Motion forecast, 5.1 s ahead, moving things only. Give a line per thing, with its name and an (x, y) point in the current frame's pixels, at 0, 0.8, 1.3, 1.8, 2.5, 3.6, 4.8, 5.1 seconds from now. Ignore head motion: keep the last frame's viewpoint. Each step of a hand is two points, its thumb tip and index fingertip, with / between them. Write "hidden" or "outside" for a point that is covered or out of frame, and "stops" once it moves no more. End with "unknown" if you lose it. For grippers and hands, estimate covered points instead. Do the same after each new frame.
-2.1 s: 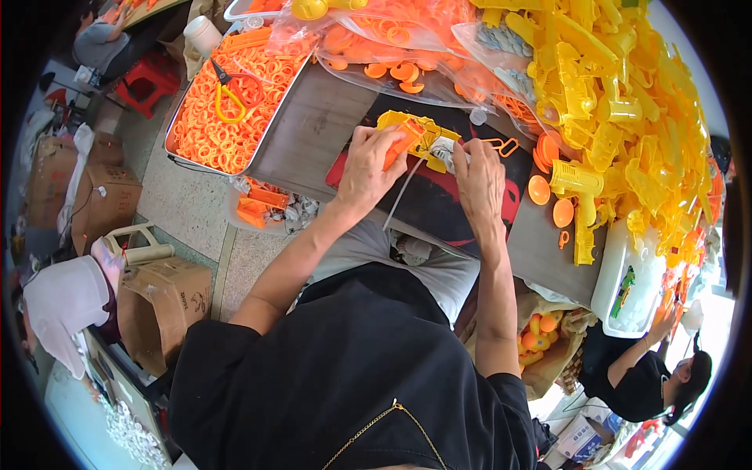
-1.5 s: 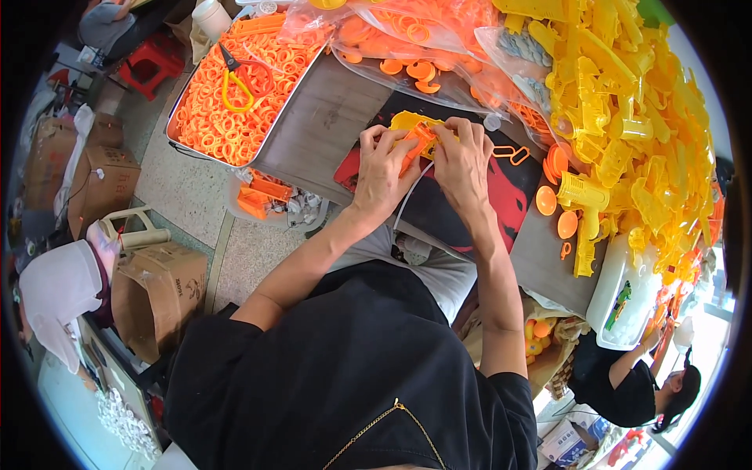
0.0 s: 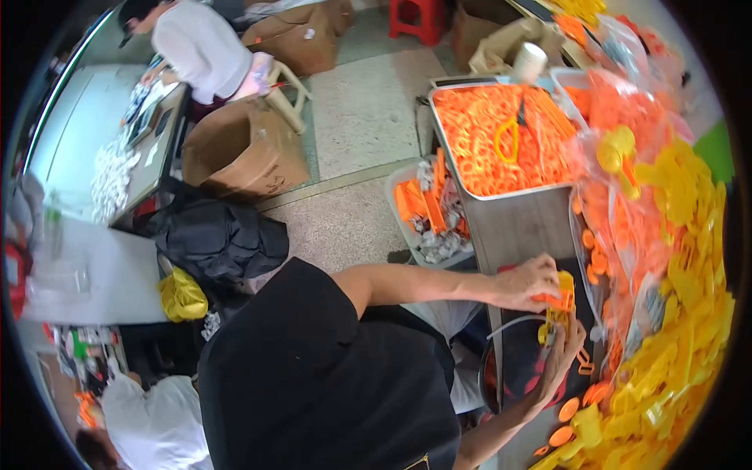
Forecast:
yellow toy gun half-shell: (563, 303) (555, 287) (558, 296) (554, 306) (548, 315) (558, 318) (551, 321) (551, 320)
white motor unit with tube: hidden hidden (550, 326) (564, 324) (563, 300) (573, 310) (567, 326) (558, 322)
orange battery holder: (555, 300) (547, 282) (545, 280) (547, 291) (513, 291) (529, 291) (517, 294) (527, 305)
left hand: (544, 305)/(556, 296) (533, 288)/(554, 281) (531, 288)/(551, 284) (551, 293)/(566, 288) (550, 305)/(577, 300) (558, 302)/(584, 307) (557, 317)/(577, 321) (564, 303)/(568, 298)
right hand: (562, 326)/(569, 310) (554, 307)/(556, 294) (538, 333)/(561, 326) (551, 332)/(568, 329) (538, 310)/(543, 308) (547, 323)/(588, 321) (542, 328)/(583, 324) (532, 336)/(567, 327)

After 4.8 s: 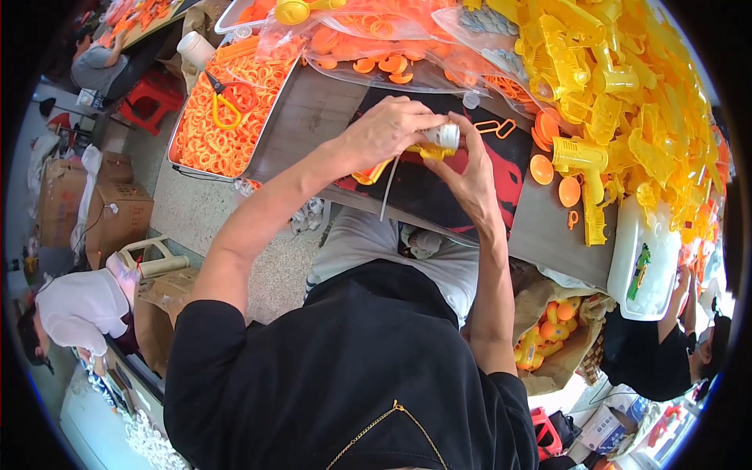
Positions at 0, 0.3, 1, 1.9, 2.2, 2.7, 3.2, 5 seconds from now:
yellow toy gun half-shell: (425, 149) (427, 149) (422, 138) (406, 129) (422, 134) (439, 144) (436, 137) (441, 133)
orange battery holder: (370, 172) (390, 167) (401, 141) (401, 144) (404, 141) (407, 137) (411, 133) (414, 132)
small orange ring trigger: (572, 220) (572, 220) (572, 220) (572, 220) (572, 220) (536, 204) (490, 187) hidden
left hand: (425, 140)/(444, 121) (415, 126)/(414, 119) (418, 149)/(415, 140) (412, 166)/(429, 149) (414, 153)/(432, 141) (427, 146)/(444, 136) (422, 155)/(419, 139) (433, 133)/(435, 121)
right hand: (427, 162)/(453, 115) (435, 175)/(446, 135) (432, 174)/(440, 139) (436, 152)/(442, 136) (432, 156)/(446, 133) (568, 212)/(570, 208) (489, 194)/(497, 187) (440, 152)/(444, 136)

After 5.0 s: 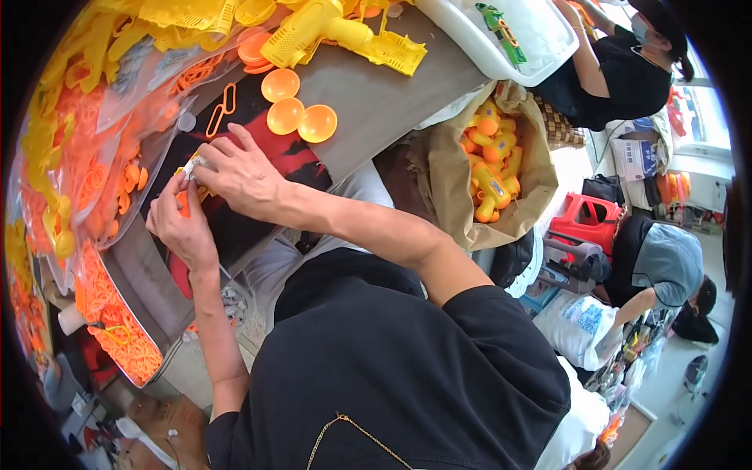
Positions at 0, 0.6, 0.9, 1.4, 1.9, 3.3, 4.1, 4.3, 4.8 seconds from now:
yellow toy gun half-shell: (197, 174) (180, 193) (199, 185) (189, 189) (194, 188) (204, 180) (129, 228) (120, 247) (120, 247)
white motor unit with tube: (193, 167) (198, 172) (199, 169) (201, 172) (207, 166) (213, 160) (126, 211) (122, 219) (122, 219)
orange battery holder: (183, 202) (194, 218) (190, 219) (184, 219) (179, 206) (214, 227) (142, 260) (129, 266) (129, 266)
small orange ring trigger: hidden hidden hidden (277, 179) (267, 184) hidden hidden (130, 250) (130, 250)
yellow toy gun half-shell: (311, 29) (311, 29) (311, 29) (311, 29) (311, 29) (311, 29) (311, 29) (311, 29) (330, 22)
orange round cap: (280, 85) (280, 85) (280, 85) (280, 85) (280, 85) (280, 85) (264, 88) stops
left hand: (194, 182)/(184, 175) (202, 203)/(195, 188) (200, 189)/(199, 171) (201, 211)/(182, 208) (202, 205)/(189, 206) (209, 182)/(187, 186) (134, 237)/(115, 223) (164, 203)/(150, 187) (312, 51)/(293, 13)
right hand: (214, 184)/(201, 173) (216, 174)/(208, 166) (220, 171)/(203, 163) (283, 169)/(277, 158) (283, 189)/(267, 175) (237, 215)/(213, 203) (284, 108)/(275, 79) (345, 81)/(347, 53) (369, 80)/(378, 53)

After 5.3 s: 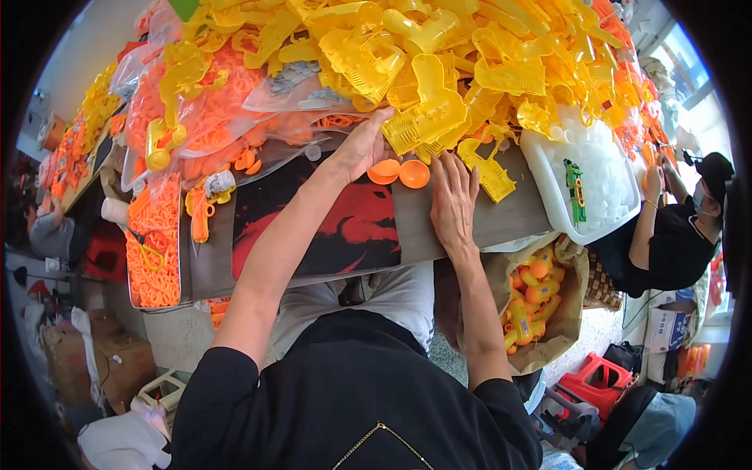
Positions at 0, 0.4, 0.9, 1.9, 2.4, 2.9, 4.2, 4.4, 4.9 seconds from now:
yellow toy gun half-shell: (423, 117) (285, 208) (286, 197) stops
white motor unit with tube: hidden hidden hidden (216, 310) (236, 319) (224, 334) (274, 298) (284, 288) (301, 284)
orange battery holder: hidden hidden hidden hidden (206, 324) (198, 328) (260, 334) (253, 317) hidden
left hand: (387, 107)/(408, 116) (293, 225)/(312, 213) (282, 307)/(295, 308) (205, 318)/(205, 307) (222, 320)/(225, 309) (209, 336)/(215, 320) (203, 305)/(203, 296) (228, 312)/(216, 304) (262, 309)/(252, 300)
right hand: (439, 185)/(435, 160) (426, 176)/(421, 157) (311, 223)/(298, 196) (316, 215)/(310, 203) (291, 290)/(273, 286) (256, 337)/(240, 318) (255, 306)/(253, 297) (267, 282)/(258, 287) (284, 266)/(278, 256)

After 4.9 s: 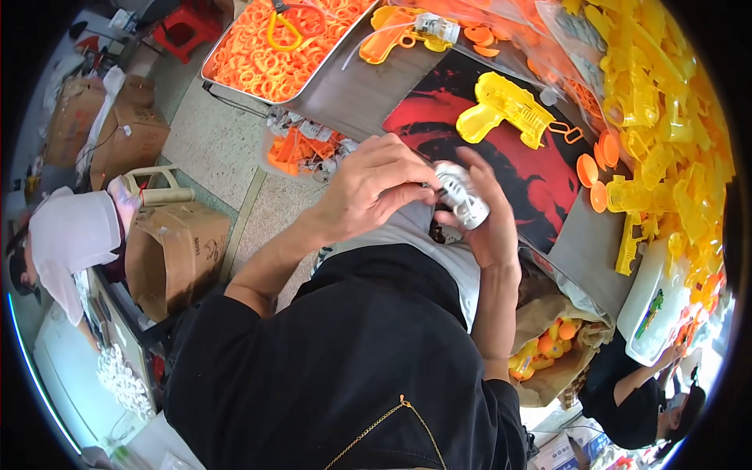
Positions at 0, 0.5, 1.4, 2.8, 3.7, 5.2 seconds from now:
yellow toy gun half-shell: (505, 107) (505, 107) (516, 117) (516, 108) (512, 101) (526, 98)
white motor unit with tube: (462, 196) (491, 182) (532, 161) (535, 171) (534, 138) (554, 132)
orange battery holder: hidden hidden (597, 185) (588, 186) (588, 186) (572, 167)
left hand: (431, 194)/(438, 178) (514, 184)/(530, 174) (510, 107)/(500, 87) (491, 120)/(506, 97) (511, 122)/(506, 115) (536, 144)/(549, 115)
right hand: (479, 171)/(466, 151) (499, 196)/(503, 179) (530, 144)/(528, 148) (510, 128)/(529, 141) (561, 106)/(563, 103) (565, 178)/(584, 167)

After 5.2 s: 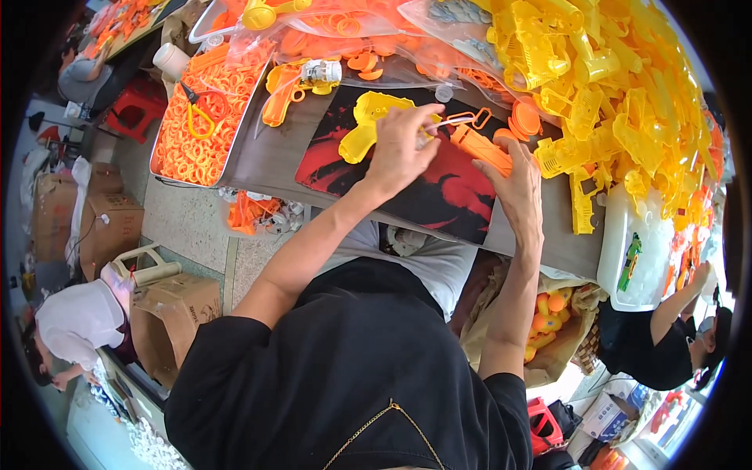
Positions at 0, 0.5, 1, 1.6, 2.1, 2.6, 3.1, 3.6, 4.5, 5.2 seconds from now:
yellow toy gun half-shell: (376, 119) (376, 119) (388, 112) (394, 109) (390, 106) (399, 113) (406, 116) (413, 121) (423, 146) (418, 140)
white motor unit with tube: (424, 133) (420, 143) (395, 143) (377, 143) (377, 143) (377, 143) (396, 148) (400, 151) (426, 128) (413, 109)
orange battery holder: (482, 149) (476, 126) (374, 140) (385, 126) (387, 124) (382, 120) (393, 117) (400, 113) hidden hidden
left hand: (437, 143)/(438, 112) (442, 177)/(454, 174) (386, 149)/(368, 105) (386, 141)/(385, 117) (389, 140)/(389, 129) (387, 137)/(387, 126) (392, 136)/(394, 124) (403, 132)/(408, 117) (431, 146)/(443, 106) (413, 130)/(415, 98)
right hand: (477, 163)/(496, 144) (482, 139)/(489, 125) (423, 156)/(448, 136) (433, 118)/(432, 106) (420, 120)/(414, 106) (431, 130)/(421, 111) (436, 143)/(423, 122) (436, 167)/(417, 142) (459, 109)/(462, 133) (440, 163)/(446, 164)

